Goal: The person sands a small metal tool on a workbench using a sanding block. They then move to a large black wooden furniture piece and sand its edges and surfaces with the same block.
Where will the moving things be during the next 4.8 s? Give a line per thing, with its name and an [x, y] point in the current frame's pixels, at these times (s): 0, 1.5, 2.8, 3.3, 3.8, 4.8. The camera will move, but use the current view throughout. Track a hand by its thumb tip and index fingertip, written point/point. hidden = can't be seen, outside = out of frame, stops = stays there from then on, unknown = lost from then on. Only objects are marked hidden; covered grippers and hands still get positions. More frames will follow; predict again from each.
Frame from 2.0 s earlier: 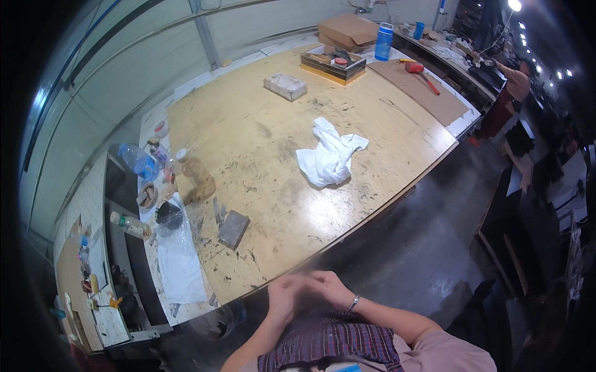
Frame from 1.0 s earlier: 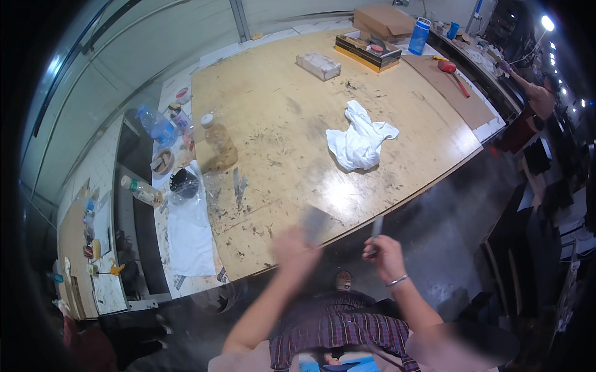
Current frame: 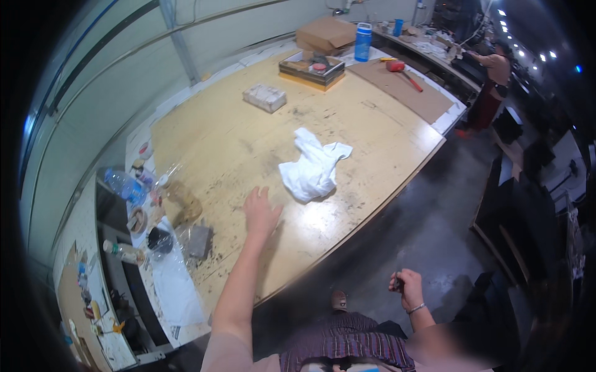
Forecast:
small flat metal blade: [399, 269] [320, 219] [251, 249] [302, 225] [350, 240] [380, 260]
crumpled white rag: [313, 167] [320, 230] [255, 263] [294, 244] [337, 255] [364, 268]
yellow air blow gun: [117, 327] [117, 327] hidden hidden [240, 353] [276, 320]
left hand: [281, 207]/[265, 188] [165, 321]/[164, 319] [149, 296]/[146, 283] [192, 343]/[193, 327] [256, 350]/[245, 341] [282, 321]/[265, 321]
right hand: [398, 273]/[394, 277] [325, 227]/[324, 232] [253, 261]/[250, 266] [305, 235]/[302, 242] [357, 248]/[353, 254] [385, 267]/[380, 273]

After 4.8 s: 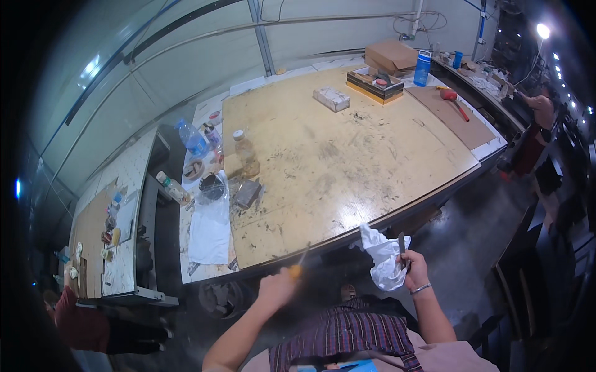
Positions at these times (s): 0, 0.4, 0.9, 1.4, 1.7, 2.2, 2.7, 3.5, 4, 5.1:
small flat metal blade: [401, 246] [396, 238] [386, 230] [376, 226] [374, 225] [366, 215] [338, 207] [303, 230] [284, 217] hidden
crumpled white rag: [386, 259] [382, 253] [376, 248] [368, 244] [367, 247] [359, 238] [332, 229] [290, 248] [284, 239] hidden
yellow air blow gun: [294, 272] [293, 266] [279, 237] [297, 251] [303, 255] [230, 305] [161, 310] [201, 291] [219, 282] [219, 282]
left hand: [298, 280]/[282, 277] [296, 272]/[282, 269] [286, 240]/[274, 240] [302, 252]/[288, 251] [307, 255]/[292, 255] [237, 291]/[227, 288] [152, 294]/[146, 296] [141, 264]/[140, 263] [221, 334]/[222, 334] [217, 305]/[219, 302]
right hand: [404, 253]/[399, 257] [398, 246]/[394, 250] [390, 238]/[385, 242] [381, 234]/[376, 238] [378, 233]/[374, 238] [371, 222]/[368, 226] [343, 211]/[342, 216] [304, 236]/[300, 241] [290, 217]/[289, 221] [312, 292]/[315, 292]

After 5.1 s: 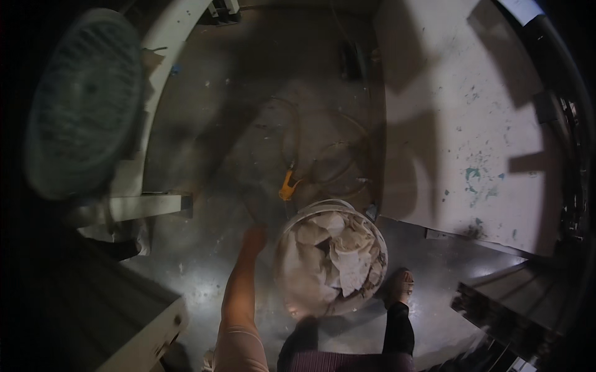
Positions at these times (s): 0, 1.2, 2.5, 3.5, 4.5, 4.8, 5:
yellow air blow gun: [287, 188] [365, 291] hidden hidden hidden hidden hidden
left hand: [266, 230]/[269, 223] outside unknown
right hand: [453, 279]/[450, 277] [473, 236]/[465, 232] unknown

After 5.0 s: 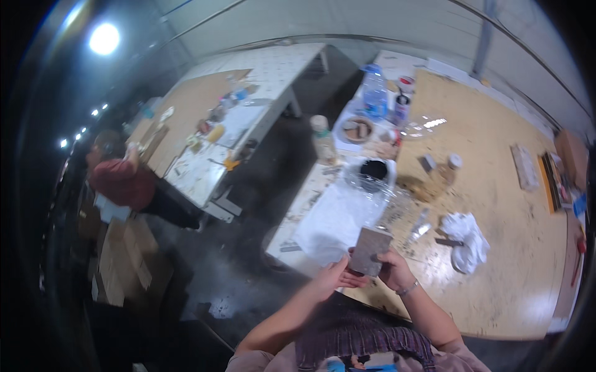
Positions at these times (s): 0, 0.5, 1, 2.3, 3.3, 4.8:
gray sanding block: [370, 251] [290, 233] [277, 198] [300, 191] [292, 199] [293, 196]
yellow air blow gun: [230, 163] [230, 163] [218, 174] [256, 213] [259, 216] [253, 216]
left hand: [345, 258]/[355, 259] [244, 173]/[241, 178] [221, 171]/[223, 168] [261, 219]/[258, 218] [264, 219]/[262, 220] [259, 221]/[258, 220]
right hand: [377, 255]/[362, 243] [292, 234]/[290, 228] [280, 197]/[277, 194] [295, 186]/[302, 186] [287, 187]/[296, 192] [303, 181]/[293, 187]

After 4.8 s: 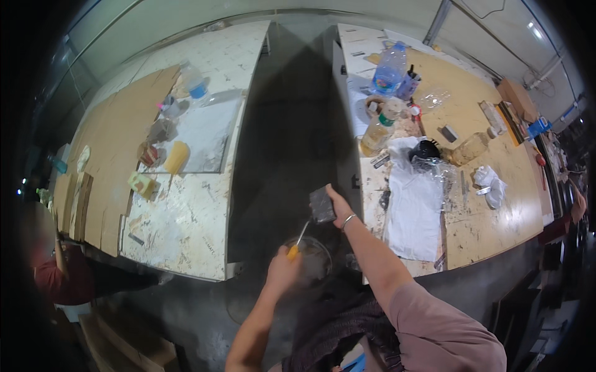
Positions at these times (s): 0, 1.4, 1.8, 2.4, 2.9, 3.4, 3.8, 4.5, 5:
gray sanding block: [321, 205] [389, 288] [391, 281] outside outside outside hidden hidden hidden
yellow air blow gun: [293, 252] [227, 187] [231, 195] stops
left hand: [297, 253]/[289, 252] [245, 184]/[216, 185] [265, 236]/[249, 236] outside outside outside unknown
right hand: [329, 182]/[313, 194] [400, 268]/[375, 268] [396, 260]/[377, 266] outside outside unknown

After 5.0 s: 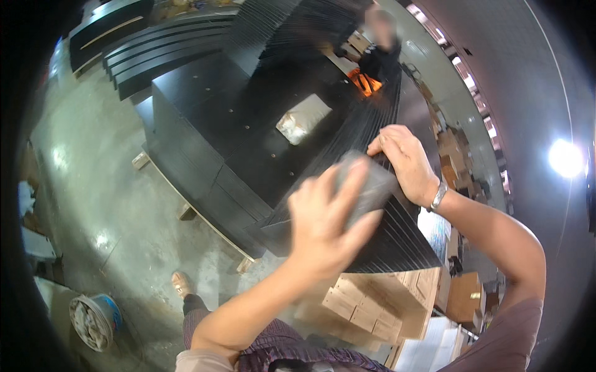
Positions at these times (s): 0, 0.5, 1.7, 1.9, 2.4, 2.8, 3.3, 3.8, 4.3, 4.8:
gray sanding block: [365, 189] [258, 228] [380, 186] [395, 179] [294, 210] [254, 234] [253, 264] [336, 280] [433, 255] [382, 267]
left hand: [357, 222]/[344, 171] [284, 231]/[268, 210] [374, 217]/[361, 163] [381, 211]/[375, 155] [300, 230]/[285, 199] [255, 232]/[246, 220] [255, 255]/[244, 244] [344, 288]/[322, 271] [431, 257]/[424, 273] [390, 259]/[374, 280]
right hand: [385, 141]/[381, 156] [392, 142]/[384, 157] [384, 140]/[378, 153] [386, 145]/[382, 157] [385, 141]/[378, 156] [382, 132]/[379, 149] [352, 146]/[340, 150] [348, 150]/[335, 154] [328, 187]/[320, 171] [322, 168]/[317, 160]

